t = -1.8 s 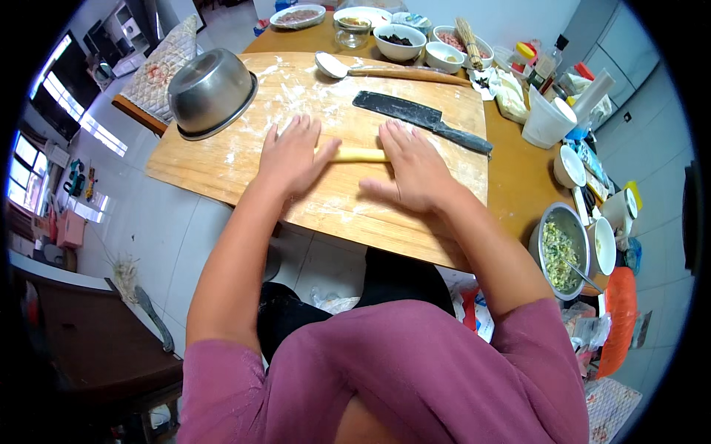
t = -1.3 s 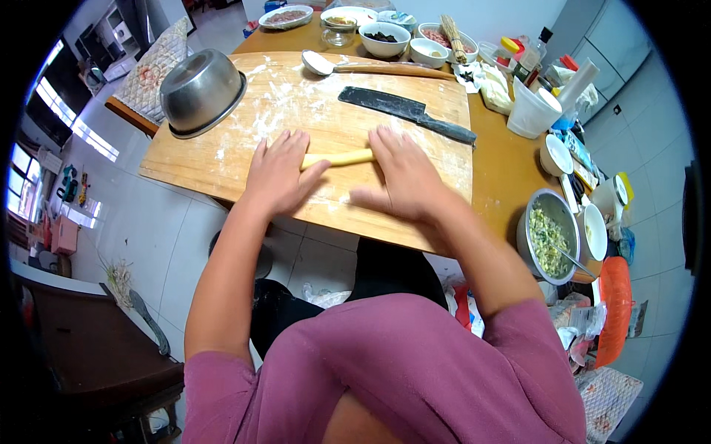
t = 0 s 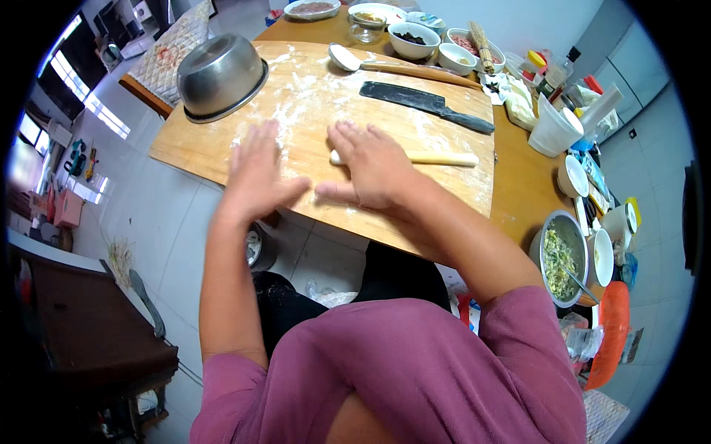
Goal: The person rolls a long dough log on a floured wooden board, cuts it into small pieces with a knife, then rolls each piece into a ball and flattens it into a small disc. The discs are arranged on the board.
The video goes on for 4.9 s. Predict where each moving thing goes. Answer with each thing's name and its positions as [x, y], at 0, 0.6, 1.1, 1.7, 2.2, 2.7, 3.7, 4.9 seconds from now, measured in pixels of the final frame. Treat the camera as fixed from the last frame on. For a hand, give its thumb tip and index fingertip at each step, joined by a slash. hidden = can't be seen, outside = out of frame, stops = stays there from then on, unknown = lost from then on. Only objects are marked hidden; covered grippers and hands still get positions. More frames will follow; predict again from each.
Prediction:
long pale yellow dough log: [407, 158] [409, 176] [406, 134] [399, 166] [400, 166] [405, 138] [399, 139] [408, 164]
left hand: [301, 179]/[273, 122] [248, 196]/[218, 162] [253, 209]/[227, 175] [239, 226]/[218, 198] [241, 234]/[218, 205] [253, 230]/[231, 197] [366, 175]/[338, 117] [374, 173]/[377, 153]
right hand: [317, 193]/[336, 127] [340, 242]/[355, 160] [314, 142]/[334, 90] [297, 192]/[325, 130] [299, 207]/[327, 135] [284, 132]/[316, 91] [337, 154]/[365, 102] [451, 185]/[454, 159]

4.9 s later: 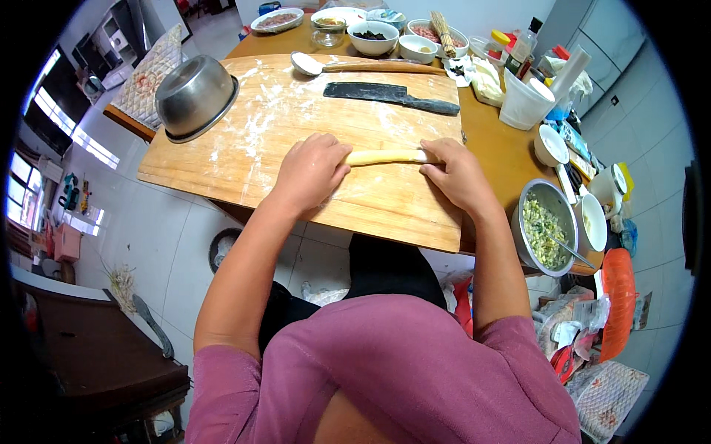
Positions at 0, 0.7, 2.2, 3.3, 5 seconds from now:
long pale yellow dough log: [375, 157] [361, 132] [367, 133] [361, 132] [297, 157]
left hand: [344, 169]/[345, 149] [383, 148]/[355, 102] [328, 149]/[335, 129] [354, 148]/[327, 101] [354, 133]/[356, 125]
right hand: [422, 170]/[422, 145] [410, 153]/[418, 125] [415, 148]/[411, 140] [379, 168]/[400, 118] [421, 127]/[424, 132]

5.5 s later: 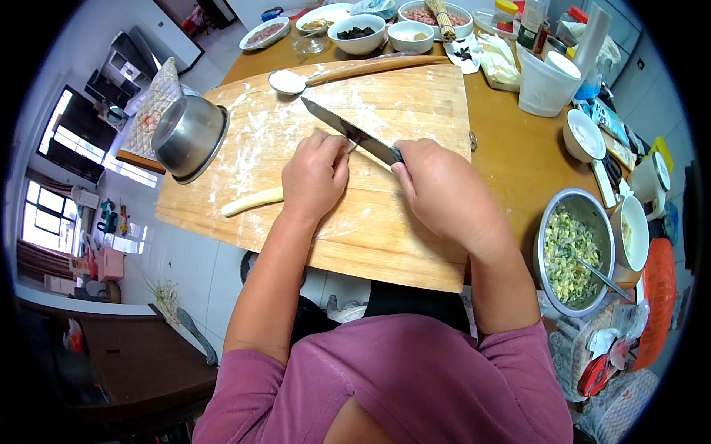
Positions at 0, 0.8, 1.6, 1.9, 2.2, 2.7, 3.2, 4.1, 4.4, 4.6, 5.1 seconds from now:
long pale yellow dough log: [289, 192] [290, 191] [279, 190] [279, 192] [278, 191] [278, 192] [278, 190] [271, 189] [273, 188] [279, 189] [281, 188]
dark-bladed kitchen knife: [358, 135] [348, 138] [334, 140] [330, 143] [334, 134] [325, 144] [328, 143] [318, 152] [330, 138] [330, 127] [324, 146]
left hand: [343, 155]/[344, 146] [340, 157]/[339, 149] [323, 154]/[320, 151] [324, 157]/[320, 153] [317, 158]/[317, 153] [322, 160]/[321, 155] [318, 166]/[314, 157] [310, 162]/[307, 156] [298, 171]/[296, 161] [311, 165]/[308, 156] [318, 161]/[316, 154]
right hand: [398, 166]/[409, 167] [389, 171]/[389, 170] [376, 175]/[380, 171] [377, 181]/[378, 177] [371, 162]/[375, 163] [367, 177]/[375, 173] [367, 173]/[371, 173] [356, 186]/[362, 182] [360, 167]/[370, 166] [364, 160]/[376, 161] [367, 183]/[371, 179]

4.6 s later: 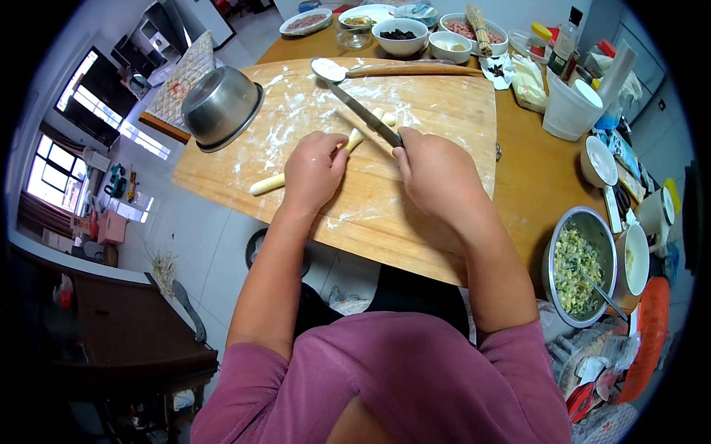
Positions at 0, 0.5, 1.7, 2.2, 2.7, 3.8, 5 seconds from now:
dark-bladed kitchen knife: [368, 117] [360, 133] [351, 139] [360, 120] [351, 138] stops
left hand: [343, 151]/[341, 142] [351, 148]/[349, 141] [336, 148]/[334, 138] [341, 153]/[338, 142] [345, 154]/[342, 142] [328, 149]/[328, 143] [340, 154]/[338, 146]
right hand: [400, 151]/[409, 155] [399, 173]/[403, 171] [384, 169]/[395, 171] [394, 154]/[405, 157] [389, 174]/[396, 173] [380, 180]/[388, 178] [385, 176]/[392, 175]

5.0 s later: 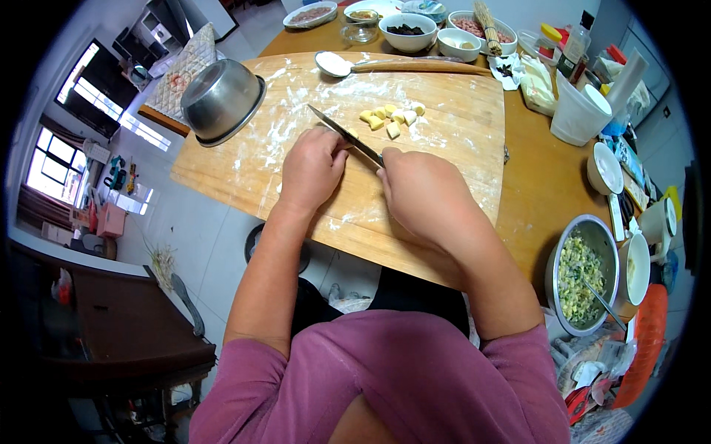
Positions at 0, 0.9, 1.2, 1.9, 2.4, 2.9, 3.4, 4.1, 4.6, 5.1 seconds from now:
dark-bladed kitchen knife: [352, 140] [343, 144] [339, 144] [351, 130] [344, 144] [349, 132] [337, 141] [336, 141] [334, 152] [321, 145]
left hand: [343, 151]/[340, 143] [323, 144]/[322, 140] [318, 148]/[315, 142] [333, 151]/[331, 138] [332, 154]/[329, 143] [316, 148]/[316, 141] [315, 146]/[315, 139] [321, 158]/[319, 148] [321, 158]/[318, 152] [311, 161]/[307, 155]
right hand: [389, 176]/[396, 175] [378, 180]/[389, 180] [375, 174]/[383, 175] [386, 164]/[397, 164] [389, 184]/[391, 181] [379, 163]/[390, 165] [371, 174]/[383, 173] [374, 168]/[375, 166] [374, 184]/[388, 184] [354, 172]/[368, 175]

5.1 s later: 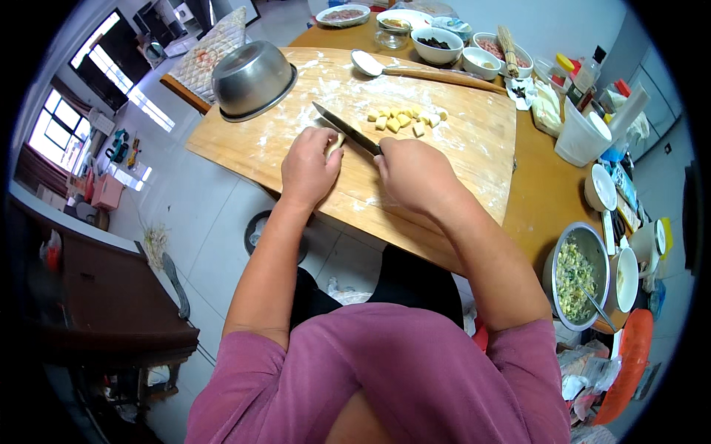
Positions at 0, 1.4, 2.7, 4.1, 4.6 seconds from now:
long pale yellow dough log: [328, 150] [321, 149] [312, 149] [297, 151] [296, 153]
dark-bladed kitchen knife: [353, 133] [352, 127] [337, 139] [320, 150] [314, 146]
left hand: [337, 148]/[334, 142] [324, 149]/[321, 143] [313, 150]/[311, 144] [302, 151]/[299, 151] [305, 153]/[299, 151]
right hand: [381, 161]/[392, 167] [383, 159]/[394, 163] [372, 165]/[382, 167] [357, 175]/[371, 176] [344, 165]/[357, 166]

